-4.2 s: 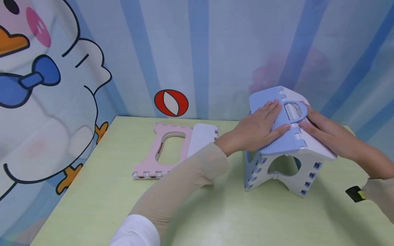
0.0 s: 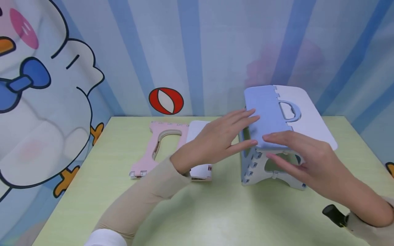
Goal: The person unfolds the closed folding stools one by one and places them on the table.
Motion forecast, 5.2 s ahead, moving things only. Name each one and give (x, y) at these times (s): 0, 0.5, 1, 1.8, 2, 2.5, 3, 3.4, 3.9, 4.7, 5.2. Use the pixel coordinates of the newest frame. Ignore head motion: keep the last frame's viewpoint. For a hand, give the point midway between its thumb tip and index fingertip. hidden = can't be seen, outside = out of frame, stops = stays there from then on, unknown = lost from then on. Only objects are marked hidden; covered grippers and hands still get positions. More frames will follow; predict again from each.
left hand: (252, 130) (223, 140) (196, 144) (170, 155) (167, 155) (162, 158) (162, 166) (161, 167) (161, 169) (160, 171) (157, 169)
right hand: (262, 148) (235, 165) (224, 164) (219, 152) (220, 149) (219, 145) stops

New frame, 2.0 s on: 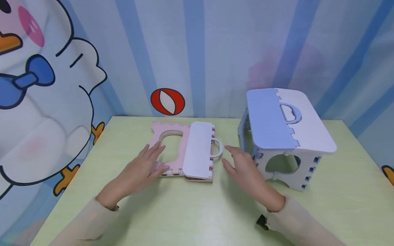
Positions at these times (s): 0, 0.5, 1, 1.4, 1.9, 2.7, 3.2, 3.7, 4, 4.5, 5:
pink and white folding stool: (178, 150) (178, 150) (178, 150) (178, 150) (178, 150) (178, 150) (179, 151) (178, 149) (178, 147) (177, 146) (175, 142)
left hand: (169, 155) (163, 158) (163, 166) (162, 167) (162, 169) (161, 171) (158, 169) (157, 169) (155, 168) (154, 167) (152, 166)
right hand: (221, 150) (220, 146) (218, 144) (219, 144) (217, 145) (218, 145) (217, 145) (218, 144) (218, 140) (217, 137) (215, 132)

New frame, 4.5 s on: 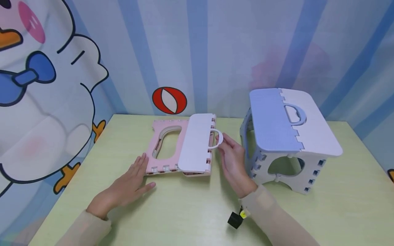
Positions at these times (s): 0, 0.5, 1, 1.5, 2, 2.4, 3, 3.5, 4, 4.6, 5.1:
pink and white folding stool: (179, 146) (177, 142) (174, 140) (173, 136) (170, 132) (168, 130) (164, 127) (161, 125) (157, 124) stops
right hand: (219, 137) (217, 132) (214, 127) (210, 120) (202, 111) (196, 107) (185, 101) (181, 97) (172, 93) (167, 92) (166, 92)

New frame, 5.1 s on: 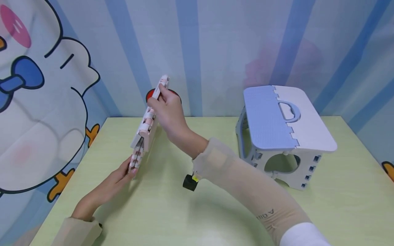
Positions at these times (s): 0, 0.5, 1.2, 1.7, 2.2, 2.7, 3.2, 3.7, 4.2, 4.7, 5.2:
pink and white folding stool: (148, 124) (148, 124) (144, 124) (143, 124) (140, 124) (137, 124) (134, 124) (131, 124) (128, 125) stops
right hand: (158, 93) (158, 93) (152, 92) (148, 90) (142, 89) (138, 89) (133, 89) (127, 90) (119, 89) stops

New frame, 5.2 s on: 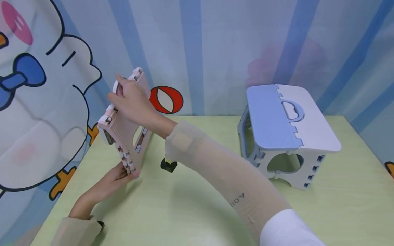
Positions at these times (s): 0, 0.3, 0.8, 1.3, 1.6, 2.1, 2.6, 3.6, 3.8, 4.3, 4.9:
left hand: (139, 159) (138, 159) (139, 159) (137, 158) (135, 155) (127, 149) stops
right hand: (120, 87) (118, 87) (116, 87) (114, 93) (116, 94) (117, 93) (122, 92) (143, 122) (140, 130) (131, 146) (130, 152)

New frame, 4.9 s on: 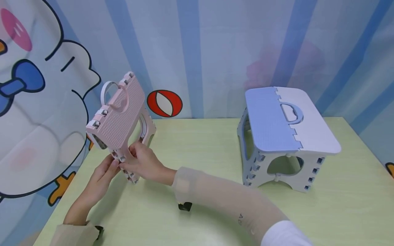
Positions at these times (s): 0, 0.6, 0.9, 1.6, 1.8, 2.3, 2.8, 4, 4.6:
pink and white folding stool: (123, 128) (124, 127) (124, 127) (124, 128) (125, 128) (128, 128) (131, 127) (138, 128) (141, 129)
right hand: (129, 156) (130, 157) (131, 157) (132, 157) (133, 157) (136, 155) (141, 156) (151, 157) (155, 157)

